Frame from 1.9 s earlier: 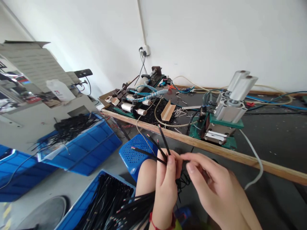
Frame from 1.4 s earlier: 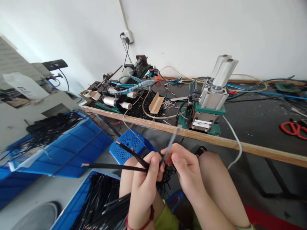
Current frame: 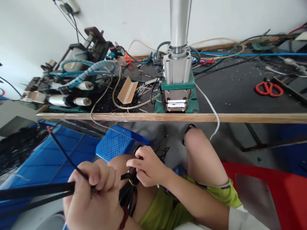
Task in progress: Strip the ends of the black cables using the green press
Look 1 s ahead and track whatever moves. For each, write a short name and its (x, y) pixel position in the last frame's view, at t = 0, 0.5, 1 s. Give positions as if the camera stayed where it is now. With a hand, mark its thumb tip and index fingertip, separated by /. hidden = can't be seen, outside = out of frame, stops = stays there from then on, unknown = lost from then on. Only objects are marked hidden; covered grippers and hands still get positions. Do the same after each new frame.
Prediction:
bundle of black cables: (79, 186) (100, 175) (121, 164)
single black cable: (67, 158) (108, 146) (141, 138)
left hand: (81, 162)/(94, 186) (107, 151)/(118, 173) (129, 146)/(141, 154)
right hand: (136, 169)/(126, 165) (143, 149)/(139, 143) (151, 133)/(137, 131)

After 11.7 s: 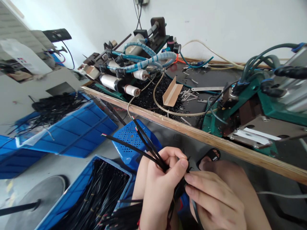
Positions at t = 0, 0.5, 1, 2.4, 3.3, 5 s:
bundle of black cables: (162, 165) (158, 159) (161, 166) (153, 156) (172, 178) hidden
single black cable: hidden hidden hidden hidden (199, 153) (256, 155)
left hand: (188, 155)/(185, 160) (176, 148)/(180, 153) (182, 154)/(177, 170) (157, 151)/(168, 150) (192, 168)/(208, 207) unknown

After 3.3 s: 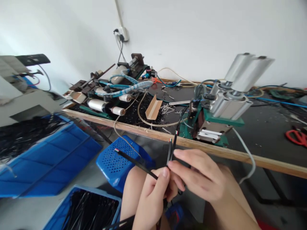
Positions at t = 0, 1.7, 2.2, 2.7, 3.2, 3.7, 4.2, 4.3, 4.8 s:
bundle of black cables: (156, 177) hidden (158, 155) (164, 151) (165, 151) (161, 153) (160, 160) (159, 161) (155, 164)
single black cable: (173, 153) (211, 148) (212, 148) (212, 148) (212, 148) (211, 149) (181, 160) (175, 163) (171, 165)
right hand: (181, 168)/(171, 164) (206, 146)/(207, 139) (208, 144)/(209, 138) (207, 144)/(209, 138) (208, 144)/(208, 138) (207, 144)/(205, 139) unknown

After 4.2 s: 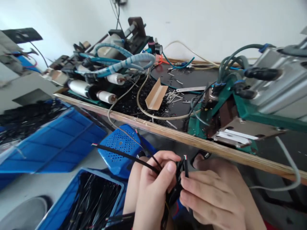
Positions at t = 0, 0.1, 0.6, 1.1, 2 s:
bundle of black cables: (158, 171) (156, 173) (150, 175) (142, 165) (167, 186)
single black cable: (189, 174) (180, 177) (174, 178) hidden hidden
left hand: (176, 157)/(178, 160) (178, 161)/(179, 162) (175, 162)/(177, 162) (140, 158)/(155, 159) (186, 172)/(199, 177)

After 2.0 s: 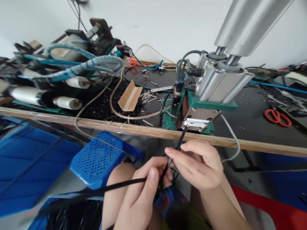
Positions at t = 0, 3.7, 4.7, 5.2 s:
bundle of black cables: (141, 181) (134, 167) (118, 171) (132, 158)
single black cable: (175, 152) hidden (148, 170) (166, 161)
left hand: (157, 163)/(171, 165) (147, 150)/(157, 153) (139, 154)/(138, 158) (116, 152)/(145, 157)

